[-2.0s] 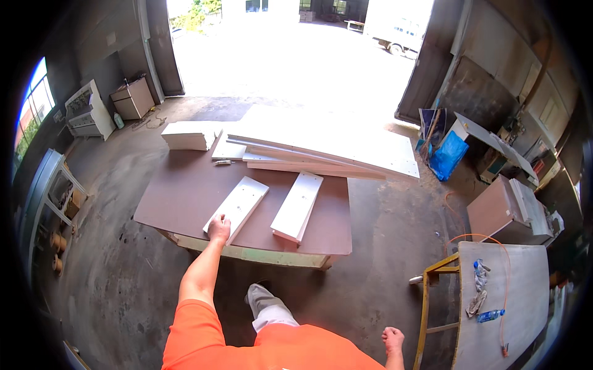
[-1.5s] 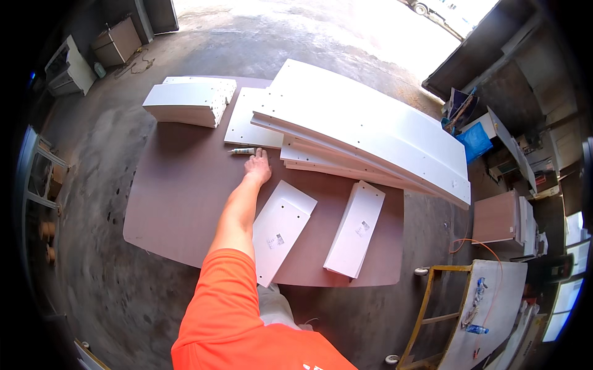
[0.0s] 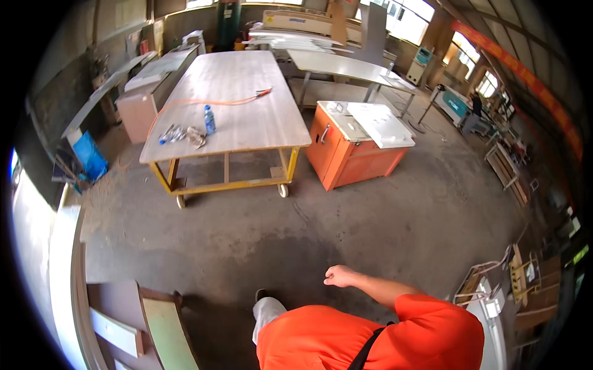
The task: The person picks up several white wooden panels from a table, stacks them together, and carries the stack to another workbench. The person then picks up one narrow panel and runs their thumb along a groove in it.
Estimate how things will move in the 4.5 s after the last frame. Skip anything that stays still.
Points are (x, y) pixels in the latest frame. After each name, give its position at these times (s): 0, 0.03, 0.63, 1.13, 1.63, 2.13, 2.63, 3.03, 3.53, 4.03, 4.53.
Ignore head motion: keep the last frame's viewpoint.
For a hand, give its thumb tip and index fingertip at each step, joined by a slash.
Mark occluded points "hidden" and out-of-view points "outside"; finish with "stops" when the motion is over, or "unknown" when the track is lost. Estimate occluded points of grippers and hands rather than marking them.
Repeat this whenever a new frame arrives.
small metal scraper blade: hidden hidden (356, 156) (410, 158) (411, 133) (385, 116) stops
left hand: outside outside (354, 159)/(357, 158) (406, 157)/(408, 157) (400, 127)/(397, 125) (390, 127)/(384, 121) stops
right hand: (324, 283)/(328, 278) (324, 281)/(327, 276) (389, 215)/(392, 214) (412, 159)/(412, 158) (413, 134)/(412, 134) (387, 115)/(386, 116) stops

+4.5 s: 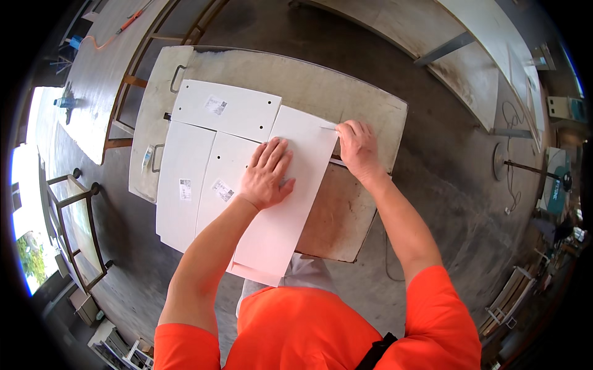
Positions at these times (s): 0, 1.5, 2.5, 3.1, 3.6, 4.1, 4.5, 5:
small metal scraper blade: (330, 129) (276, 277) hidden (302, 256) (315, 273) (299, 306) (282, 339) (269, 337)
narrow white grooved panel: (285, 192) (285, 192) (285, 192) (289, 194) (297, 230) (238, 237) (199, 264) (246, 260)
left hand: (290, 179)/(289, 152) (288, 168)/(292, 145) (250, 254)/(252, 240) (258, 258)/(263, 246) (278, 246)/(286, 241) (244, 232)/(268, 237) (218, 286)/(235, 294) (258, 281)/(272, 298)
right hand: (341, 135)/(338, 133) (288, 278)/(287, 274) (288, 274)/(286, 272) (300, 263)/(302, 262) (318, 273)/(313, 271) (254, 348)/(253, 347) (284, 342)/(276, 335) (275, 338)/(268, 339)

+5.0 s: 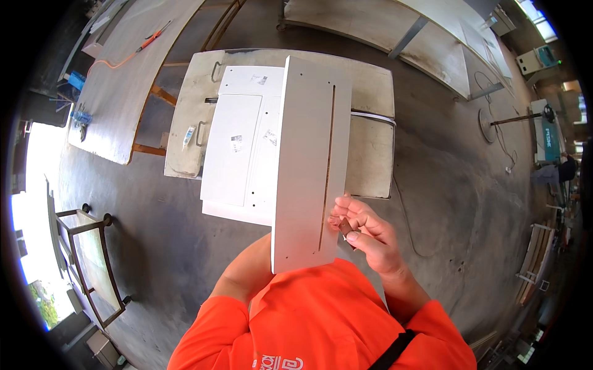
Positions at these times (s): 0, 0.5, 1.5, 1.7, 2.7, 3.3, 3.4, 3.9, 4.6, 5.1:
small metal scraper blade: (347, 231) (388, 177) (337, 208) (337, 186) hidden (367, 177) (392, 184) (375, 130) (344, 93) (342, 105)
narrow white grooved panel: (310, 165) (348, 178) (255, 171) (264, 160) hidden (326, 148) (363, 148) (375, 137) stops
left hand: (323, 183)/(338, 202) (359, 203)/(364, 226) (259, 137)/(242, 137) (262, 134)/(245, 117) unknown
right hand: (353, 233)/(348, 232) (388, 180)/(385, 177) (341, 213)/(339, 212) (343, 189)/(341, 187) (343, 175)/(341, 174) (367, 177)/(366, 178) (390, 182)/(389, 183) (376, 134)/(378, 134) (350, 96)/(350, 93) (349, 108)/(349, 106)

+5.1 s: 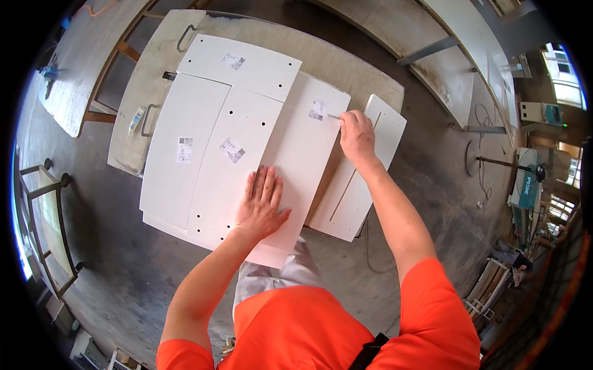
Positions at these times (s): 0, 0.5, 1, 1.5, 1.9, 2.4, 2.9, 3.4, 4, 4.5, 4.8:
small metal scraper blade: (335, 117) (324, 155) (309, 189) hidden hidden hidden hidden (308, 221) (324, 219) (289, 172) (282, 176)
narrow white grooved panel: (296, 159) (296, 159) (296, 159) (296, 159) (296, 159) (296, 159) (296, 159) (295, 187) (236, 202) (201, 191) (203, 187)
right hand: (342, 123)/(342, 121) (330, 156)/(329, 154) (320, 189)/(318, 186) (317, 197)/(315, 192) (316, 196)/(315, 192) (305, 225)/(304, 220) (292, 261)/(292, 259) (310, 222)/(309, 222) (328, 224)/(325, 226) (299, 177)/(299, 175) (293, 181)/(291, 178)

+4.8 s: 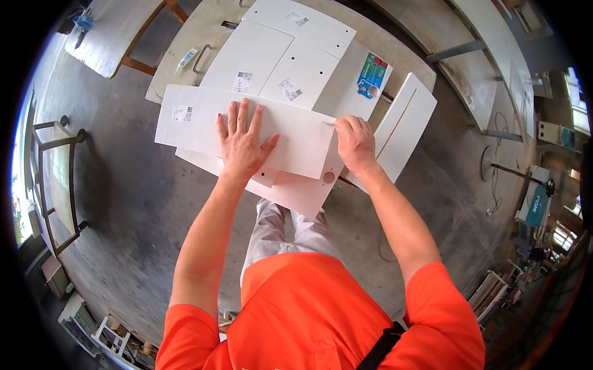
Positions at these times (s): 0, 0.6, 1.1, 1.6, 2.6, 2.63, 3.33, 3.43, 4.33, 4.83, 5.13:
small metal scraper blade: (329, 124) (322, 169) (321, 177) (387, 159) (344, 103) (342, 103) (378, 203) (384, 226) (338, 192) (296, 181) (304, 183)
narrow white grooved panel: (246, 129) (245, 129) (246, 130) (258, 126) (256, 110) (256, 110) (337, 144) (366, 160) (397, 136) stops
narrow white grooved panel: (248, 63) (248, 63) (248, 63) (248, 63) (248, 63) (248, 63) (248, 63) (248, 63) (248, 63) (233, 88) (220, 85)
white panel with drilled holes: (293, 87) (293, 87) (293, 87) (293, 87) (293, 87) (293, 87) (293, 87) (293, 87) (290, 112) (301, 79) (301, 79)
left hand: (274, 135)/(257, 107) (274, 135)/(258, 107) (276, 139)/(259, 110) (279, 132)/(260, 121) (192, 116)/(169, 110) (182, 116)/(161, 115) (283, 100)/(275, 92) (344, 125)/(337, 116) (303, 169)/(285, 131) (213, 120)/(183, 114) (197, 122)/(186, 125)
right hand: (338, 130)/(337, 126) (329, 163)/(326, 159) (319, 182)/(319, 183) (379, 168)/(376, 166) (349, 109)/(352, 109) (345, 109)/(349, 109) (381, 205)/(377, 203) (387, 226)/(382, 221) (342, 189)/(339, 188) (297, 179)/(295, 181) (303, 175)/(301, 176)

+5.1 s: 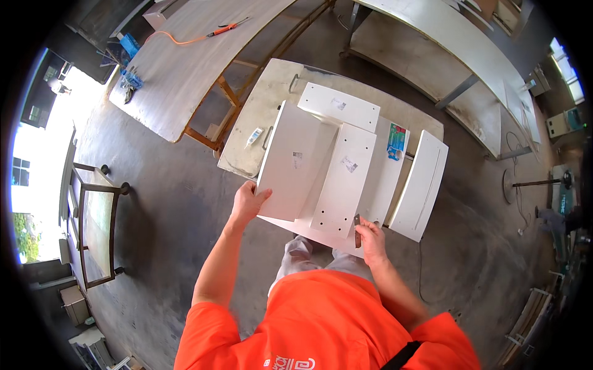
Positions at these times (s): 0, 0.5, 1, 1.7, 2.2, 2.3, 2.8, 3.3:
small metal scraper blade: (358, 230) (381, 206) (386, 189) (396, 154) hidden hidden hidden (299, 227)
narrow white grooved panel: (290, 161) (340, 191) (350, 190) (346, 182) (338, 191) (336, 192) (324, 192) (322, 191)
left hand: (270, 189)/(259, 191) (326, 232)/(331, 222) (324, 231)/(312, 204) (317, 226)/(301, 205) (263, 220)/(293, 222) (264, 219)/(295, 220) (267, 220)/(298, 216) (267, 218)/(301, 214)
right hand: (356, 225)/(354, 226) (390, 199)/(384, 194) (386, 194)/(387, 195) (394, 149)/(395, 151) (317, 205)/(317, 204) (306, 209)/(305, 207) (300, 214)/(299, 212) (311, 222)/(310, 220)

